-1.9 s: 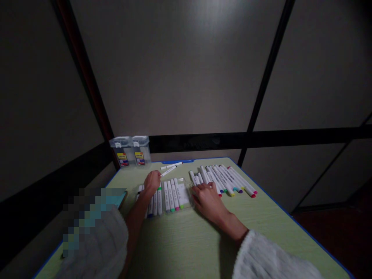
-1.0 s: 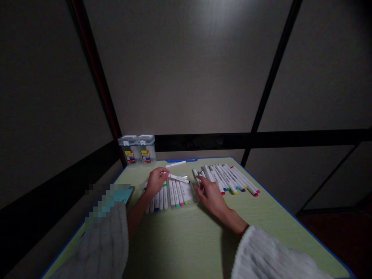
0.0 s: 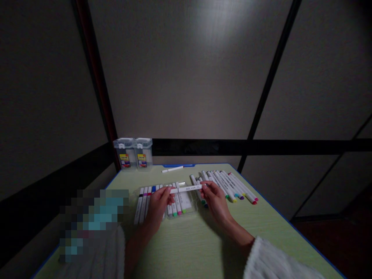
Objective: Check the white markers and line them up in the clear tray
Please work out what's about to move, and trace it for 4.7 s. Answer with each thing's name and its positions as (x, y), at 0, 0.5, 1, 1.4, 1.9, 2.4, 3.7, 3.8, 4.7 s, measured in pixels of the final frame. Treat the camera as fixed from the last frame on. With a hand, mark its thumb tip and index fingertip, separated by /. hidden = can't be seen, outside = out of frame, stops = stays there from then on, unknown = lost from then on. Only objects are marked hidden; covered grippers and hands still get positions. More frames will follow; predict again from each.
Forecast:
right hand: (202, 185)/(201, 184) (199, 187)/(198, 187) (197, 189)/(197, 193) (199, 188)/(199, 193) (198, 191)/(198, 193) (198, 188)/(199, 194) (196, 191)/(198, 196) (196, 191)/(197, 196) (197, 190)/(195, 190)

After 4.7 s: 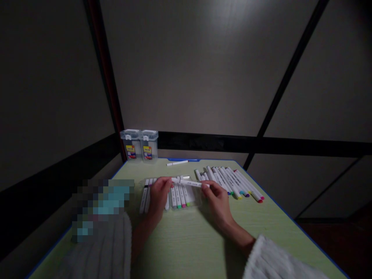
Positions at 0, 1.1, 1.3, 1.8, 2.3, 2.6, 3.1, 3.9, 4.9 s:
white marker: (189, 183) (194, 179) (193, 180) (193, 185) (193, 188) (191, 190) (188, 195) (187, 199) (187, 199)
left hand: (173, 180)/(173, 181) (178, 199)/(180, 188) (176, 198)/(179, 191) (180, 198)/(184, 188) (182, 199)/(185, 191) (182, 200)/(185, 190) (182, 200)/(186, 189) (181, 199)/(187, 192) (181, 199)/(187, 192)
right hand: (202, 185)/(200, 184) (204, 183)/(205, 186) (203, 184)/(204, 187) (202, 187)/(204, 190) (200, 190)/(201, 193) (197, 194)/(198, 197) (190, 203)/(187, 199) (197, 216)/(190, 200) (197, 216)/(187, 203)

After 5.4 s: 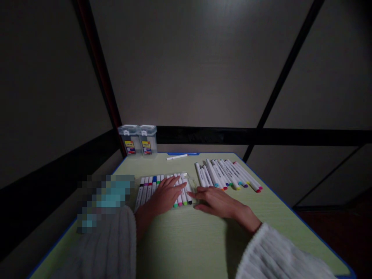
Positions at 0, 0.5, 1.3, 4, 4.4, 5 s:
white marker: (177, 157) (177, 157) (177, 157) (175, 160) (177, 155) (186, 166)
left hand: (180, 192)/(187, 185) (180, 191)/(186, 184) (180, 191)/(187, 186) (171, 163)/(169, 159) (172, 160)/(171, 157) (177, 177)/(179, 178)

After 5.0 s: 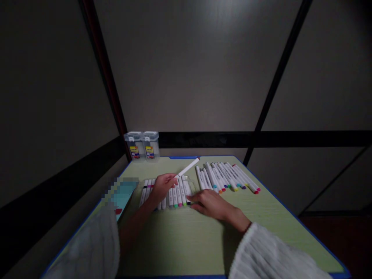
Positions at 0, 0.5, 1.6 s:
white marker: (186, 169) (193, 179) (188, 182)
left hand: (177, 179)/(180, 180) (181, 188)/(184, 188) (177, 179)/(180, 183)
right hand: (192, 207)/(186, 200) (202, 174)/(200, 176) (202, 179)/(204, 182)

